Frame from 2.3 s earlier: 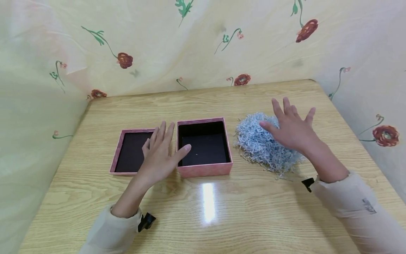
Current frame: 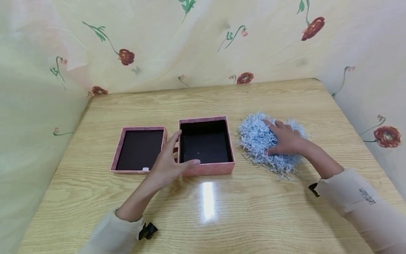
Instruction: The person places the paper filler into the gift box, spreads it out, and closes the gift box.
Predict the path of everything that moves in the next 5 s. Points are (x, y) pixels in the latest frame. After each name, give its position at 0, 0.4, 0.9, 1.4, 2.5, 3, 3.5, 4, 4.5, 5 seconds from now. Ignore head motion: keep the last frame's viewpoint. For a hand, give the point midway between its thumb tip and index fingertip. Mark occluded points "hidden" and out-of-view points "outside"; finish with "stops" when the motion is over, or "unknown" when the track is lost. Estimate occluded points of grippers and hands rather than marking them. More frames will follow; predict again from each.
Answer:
light blue shredded paper filler: (270, 143) (268, 143) (268, 143) (276, 136) (292, 115) (294, 107) (288, 103) (272, 104) (257, 107) (241, 112)
right hand: (269, 136) (272, 136) (275, 135) (286, 126) (302, 111) (306, 101) (300, 96) (284, 99) (269, 102) (256, 106)

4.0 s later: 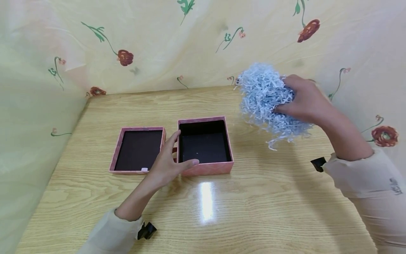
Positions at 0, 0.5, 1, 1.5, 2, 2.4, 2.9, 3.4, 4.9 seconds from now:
light blue shredded paper filler: (270, 102) (256, 105) (240, 110) (224, 114) (214, 118) (207, 123) (201, 129) (198, 135) (195, 145)
right hand: (281, 99) (267, 101) (255, 105) (239, 106) (228, 112) (220, 116) (210, 122) (204, 130) (197, 145)

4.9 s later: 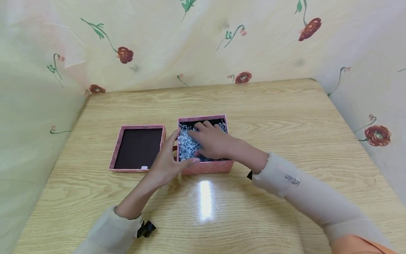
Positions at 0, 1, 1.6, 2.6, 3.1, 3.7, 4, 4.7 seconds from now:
right hand: (197, 143) (195, 145) (194, 146) (218, 145) (205, 148) (214, 139) (221, 149) (208, 143)

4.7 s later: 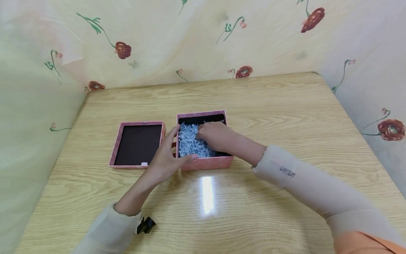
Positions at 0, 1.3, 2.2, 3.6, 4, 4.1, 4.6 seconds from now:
light blue shredded paper filler: (198, 142) (206, 138) stops
left hand: (194, 139) (194, 139) (194, 139) (138, 129) (126, 127) (123, 128) (116, 131)
right hand: (207, 139) (227, 145) (209, 132) (187, 129) (176, 134) (170, 135) (151, 146)

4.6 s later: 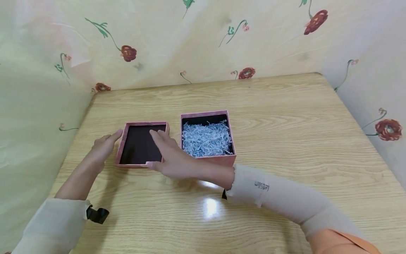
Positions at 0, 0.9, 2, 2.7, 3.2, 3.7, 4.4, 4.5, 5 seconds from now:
pink gift box lid with bow: (142, 145) (142, 144) (141, 142) (134, 136) (127, 129) (133, 122) (174, 108) (178, 107) (200, 106)
right hand: (155, 146) (162, 149) (160, 153) (156, 148) (146, 145) (153, 141) (202, 121) (209, 119) (234, 115)

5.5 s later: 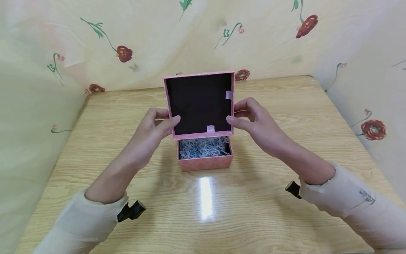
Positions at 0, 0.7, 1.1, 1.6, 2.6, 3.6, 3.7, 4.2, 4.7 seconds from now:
pink gift box lid with bow: (200, 104) (204, 104) (206, 111) (204, 112) (205, 115) (203, 117) (203, 116) (203, 121) (204, 128)
left hand: (182, 116) (174, 107) (176, 107) (176, 107) (174, 119) (177, 128) (176, 129) (177, 135) (179, 142)
right hand: (236, 114) (247, 104) (249, 107) (246, 110) (243, 109) (242, 121) (242, 121) (242, 128) (242, 135)

